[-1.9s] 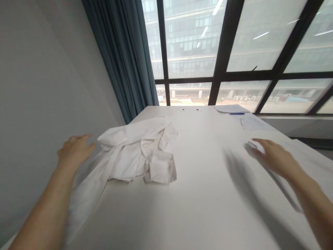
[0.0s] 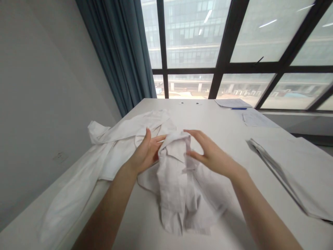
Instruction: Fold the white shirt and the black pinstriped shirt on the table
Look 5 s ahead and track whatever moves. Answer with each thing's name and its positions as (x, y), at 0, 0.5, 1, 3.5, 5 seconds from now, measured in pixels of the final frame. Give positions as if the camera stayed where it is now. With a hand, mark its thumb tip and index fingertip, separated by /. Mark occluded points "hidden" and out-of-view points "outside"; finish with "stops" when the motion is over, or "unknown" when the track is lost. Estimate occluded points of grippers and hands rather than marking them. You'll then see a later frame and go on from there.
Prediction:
pale pinkish-white shirt: (180, 181) (186, 175) (181, 179) (144, 142) (129, 136)
white shirt: (298, 174) (298, 174) (298, 174) (298, 174) (264, 162)
left hand: (155, 128)/(175, 139) (172, 157)/(169, 161) (172, 138)/(170, 147) (132, 113)/(125, 96) (199, 164)/(197, 140)
right hand: (190, 149)/(184, 131) (212, 131)/(208, 132) (192, 148)/(180, 144) (213, 91)/(206, 91) (265, 129)/(255, 128)

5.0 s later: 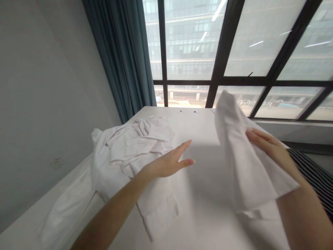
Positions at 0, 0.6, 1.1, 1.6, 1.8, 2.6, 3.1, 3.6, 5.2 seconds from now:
white shirt: (250, 163) (189, 183) (190, 182) (190, 195) (186, 193) (206, 187) (206, 185) (180, 173) (128, 150)
left hand: (194, 164)/(193, 144) (185, 160)/(184, 154) (134, 145)/(143, 145) (143, 145)/(141, 146) (149, 158)/(148, 153) (143, 140)/(145, 137) (166, 174)/(165, 166) (114, 125)/(114, 124) (114, 139)/(110, 138)
right hand: (247, 134)/(241, 134) (188, 147)/(186, 154) (251, 129)/(247, 127) (225, 145)/(224, 140) (195, 155)/(190, 152) (235, 140)/(233, 141) (202, 153)/(201, 152) unknown

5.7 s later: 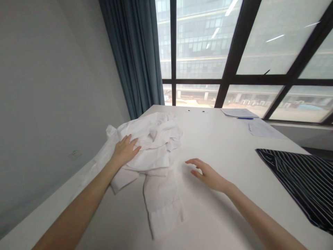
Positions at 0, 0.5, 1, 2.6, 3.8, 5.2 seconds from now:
white shirt: (140, 142) (130, 143) (131, 149) (134, 151) stops
black pinstriped shirt: (302, 182) (302, 182) (307, 180) (189, 166) (203, 156) (201, 174)
left hand: (139, 147)/(135, 142) (81, 110)/(101, 117) (147, 160)/(145, 158) (160, 130)/(161, 133) (161, 138)/(161, 139) (184, 146)/(185, 153)
right hand: (192, 170)/(186, 163) (290, 182)/(287, 174) (298, 184)/(304, 190) (246, 132)/(245, 136) (248, 131)/(241, 125) (199, 159)/(190, 144)

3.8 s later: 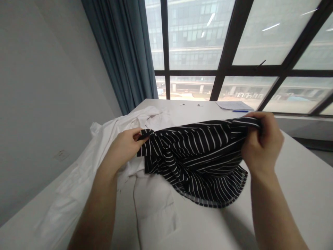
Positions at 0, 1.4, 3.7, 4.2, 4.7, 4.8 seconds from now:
black pinstriped shirt: (198, 160) (196, 178) (144, 168) (139, 167) (123, 167) (125, 164)
left hand: (150, 137)/(150, 138) (176, 146)/(178, 152) (117, 147)/(110, 142) (99, 128)/(100, 129) (68, 141)/(69, 139) (77, 141)/(78, 137)
right hand: (249, 127)/(241, 120) (193, 161)/(183, 143) (192, 153)/(189, 150) (178, 186)/(171, 174) (164, 146)/(161, 132) (159, 153)/(157, 137)

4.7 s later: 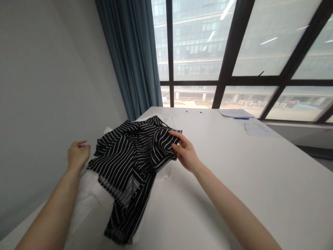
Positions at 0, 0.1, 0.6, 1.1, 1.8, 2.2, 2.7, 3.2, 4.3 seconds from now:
black pinstriped shirt: (136, 163) (135, 163) (135, 165) (132, 158) stops
left hand: (89, 142)/(89, 140) (97, 142)/(97, 139) (140, 154)/(141, 154) (150, 166)/(154, 159) (166, 184)/(174, 175) (164, 184)/(174, 179) (163, 185)/(175, 177) (163, 185)/(175, 178) (189, 194)/(188, 192)
right hand: (171, 146)/(169, 134) (166, 153)/(164, 139) (182, 185)/(174, 172) (229, 180)/(221, 173) (227, 183)/(220, 174) (225, 184)/(219, 174) (223, 182)/(218, 173) (229, 181)/(222, 175) (230, 185)/(224, 177)

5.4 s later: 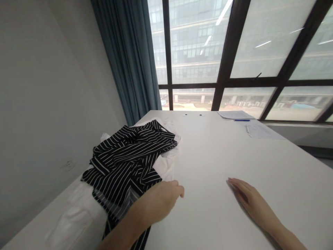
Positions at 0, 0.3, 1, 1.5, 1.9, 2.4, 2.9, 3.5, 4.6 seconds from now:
left hand: (171, 197)/(183, 200) (181, 197)/(188, 199) (184, 188)/(184, 195) (187, 194)/(192, 183) (186, 193)/(192, 183) (186, 193)/(192, 183) (186, 193)/(192, 183) (186, 193)/(192, 183) (137, 152)/(141, 147)
right hand: (234, 191)/(228, 182) (242, 184)/(237, 176) (233, 187)/(227, 178) stops

